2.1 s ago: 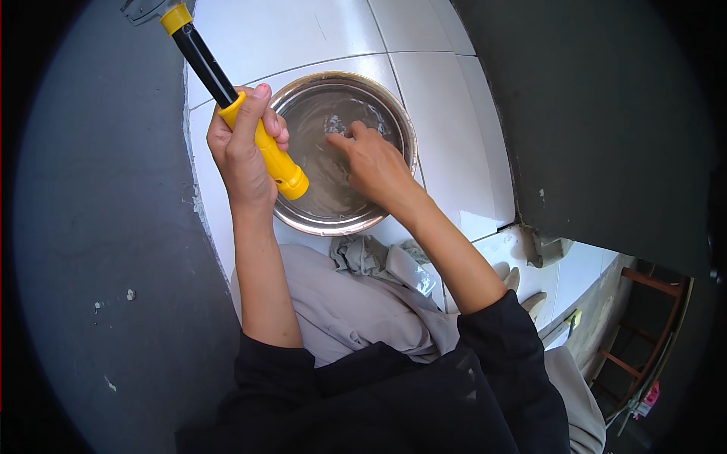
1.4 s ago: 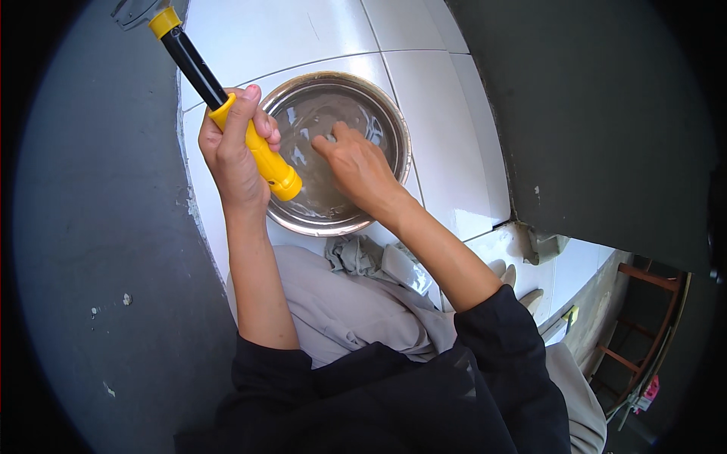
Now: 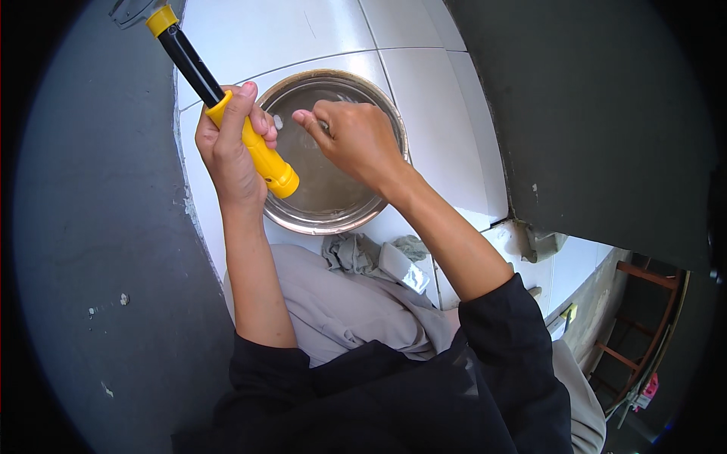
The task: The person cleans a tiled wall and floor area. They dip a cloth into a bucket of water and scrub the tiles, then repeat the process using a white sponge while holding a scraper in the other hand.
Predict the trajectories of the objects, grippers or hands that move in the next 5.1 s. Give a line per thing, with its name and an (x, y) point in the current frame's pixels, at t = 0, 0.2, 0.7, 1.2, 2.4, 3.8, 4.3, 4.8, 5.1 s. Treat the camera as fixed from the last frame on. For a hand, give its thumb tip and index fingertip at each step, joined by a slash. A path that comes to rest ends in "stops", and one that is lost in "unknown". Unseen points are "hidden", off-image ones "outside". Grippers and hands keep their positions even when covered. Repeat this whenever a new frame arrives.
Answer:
small grey cloth: (325, 126) (326, 128) (327, 122) (330, 116) hidden (439, 95) (419, 53) (373, 72) (394, 88)
right hand: (299, 123)/(325, 135) (305, 120)/(321, 131) (309, 159)/(329, 158) (293, 105)/(325, 122) (302, 155)/(325, 157) (435, 72)/(431, 77) (412, 50)/(435, 37) (376, 81)/(370, 56) (411, 176)/(397, 150)

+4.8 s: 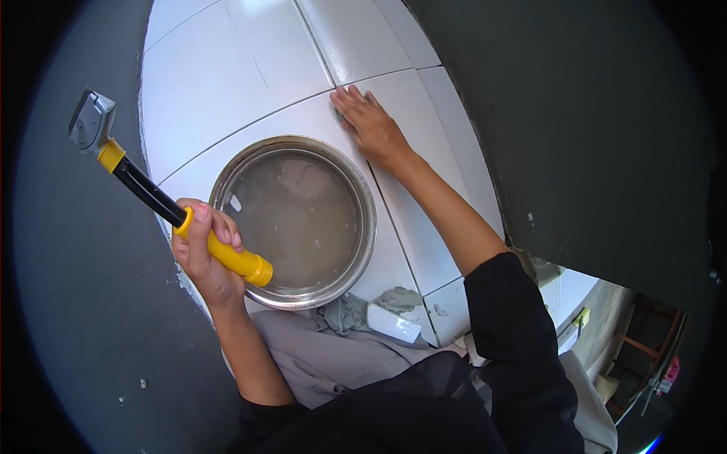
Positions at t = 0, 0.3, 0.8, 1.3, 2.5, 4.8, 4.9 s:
yellow and black scraper: (175, 213) (174, 213) (179, 214) (185, 208) (187, 208) (160, 227) (160, 226)
small grey cloth: (341, 113) (366, 128) (407, 155) (445, 183) (456, 308) (507, 298) (507, 298)
white sponge: (393, 323) (393, 323) (393, 323) (393, 323) (393, 323) (312, 245) (313, 243)
left hand: (198, 207)/(205, 217) (201, 201)/(205, 212) (208, 201)/(212, 211) (218, 196)/(219, 206) (214, 195)/(215, 206) (186, 211)/(191, 216) (186, 212)/(191, 217)
right hand: (345, 123)/(334, 96) (395, 222)/(376, 199) (462, 288)/(449, 271) (454, 189)/(439, 174) (464, 306)/(453, 300) (332, 249)/(314, 229) (331, 251)/(314, 231)

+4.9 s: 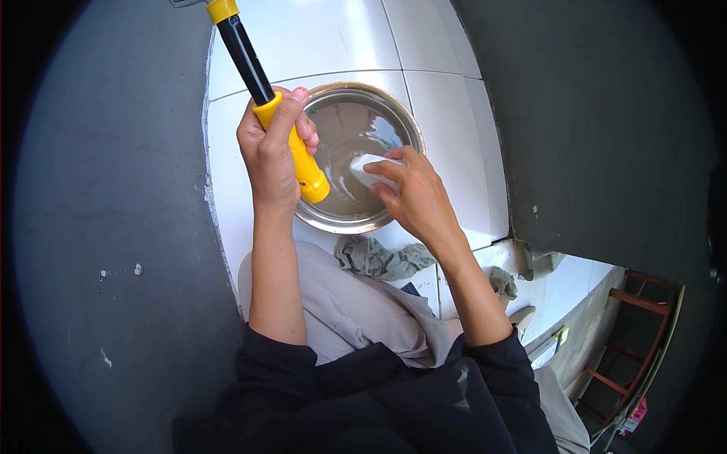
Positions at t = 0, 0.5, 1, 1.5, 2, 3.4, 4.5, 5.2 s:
yellow and black scraper: (264, 98) (264, 96) (271, 96) (285, 97) (298, 94) (306, 97) (308, 99) (311, 95)
white sponge: (376, 171) (411, 175) (491, 245) (475, 255) (486, 252) (498, 200) (485, 210) (485, 138)
left hand: (302, 91)/(297, 102) (301, 90)/(296, 104) (304, 91)/(300, 104) (316, 95)/(309, 106) (327, 97)/(320, 108) (326, 103)/(321, 113) (330, 104)/(323, 115) (332, 102)/(327, 113)
right hand: (381, 189)/(372, 168) (427, 172)/(416, 164) (489, 247)/(496, 236) (462, 270)/(477, 249) (477, 267)/(492, 247) (495, 206)/(500, 198) (483, 213)/(488, 206) (483, 141)/(487, 140)

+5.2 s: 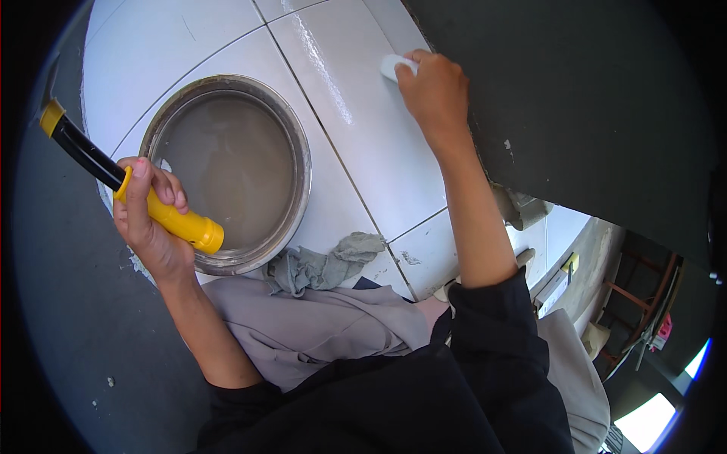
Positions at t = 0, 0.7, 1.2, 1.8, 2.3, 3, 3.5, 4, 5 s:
yellow and black scraper: (116, 178) (114, 192) (111, 191) stops
white sponge: (399, 68) (400, 82) (401, 59) (392, 138) (383, 173) (370, 86) (367, 58) (368, 130) (393, 211)
right hand: (400, 71)/(409, 67) (408, 76)/(414, 80) (413, 55)/(417, 56) (400, 140)/(406, 126) (387, 166)/(391, 147) (373, 94)/(382, 84) (373, 59)/(378, 49) (374, 128)/(377, 112) (397, 213)/(397, 198)

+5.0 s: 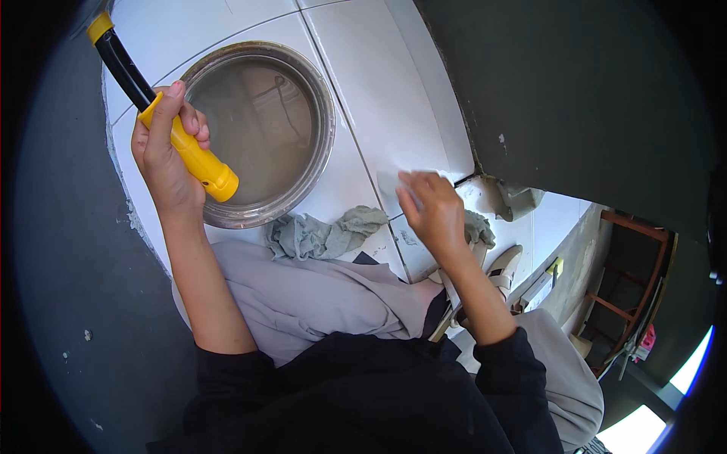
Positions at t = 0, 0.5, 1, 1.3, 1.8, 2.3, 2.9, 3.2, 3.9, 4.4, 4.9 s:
white sponge: (399, 188) (384, 169) (394, 148) (411, 176) (434, 135) (431, 141) (436, 120) (429, 129) (460, 197) (436, 207) (443, 197)
left hand: (175, 88)/(179, 101) (189, 82)/(190, 94) (185, 86)/(186, 97) (178, 88)/(180, 100) (178, 86)/(182, 97) (175, 87)/(179, 98) stops
right hand: (402, 191)/(403, 176) (392, 182)/(395, 167) (398, 164)/(403, 150) (418, 177)/(423, 164) (437, 142)/(445, 133) (440, 140)/(445, 136) (441, 124)/(447, 120) (437, 129)/(441, 127) (460, 212)/(468, 188) (439, 218)/(444, 196) (439, 216)/(442, 194)

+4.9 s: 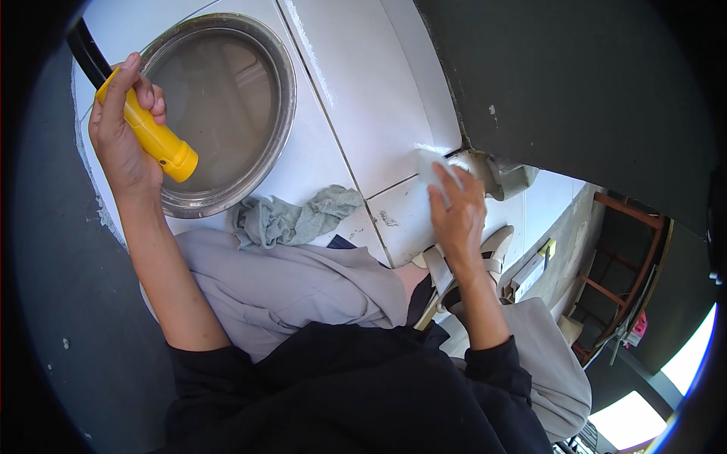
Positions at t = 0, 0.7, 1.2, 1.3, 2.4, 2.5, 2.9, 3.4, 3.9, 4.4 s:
white sponge: (436, 174) (432, 176) (383, 202) (387, 200) (396, 198) (438, 173) (427, 173) (414, 178) (415, 183) (423, 145)
right hand: (431, 195)/(434, 170) (428, 197)/(429, 172) (396, 214)/(393, 189) (401, 210)/(398, 184) (404, 215)/(401, 189) (436, 194)/(437, 170) (428, 196)/(429, 172) (416, 189)/(424, 169) (417, 186)/(427, 168) (427, 154)/(436, 138)

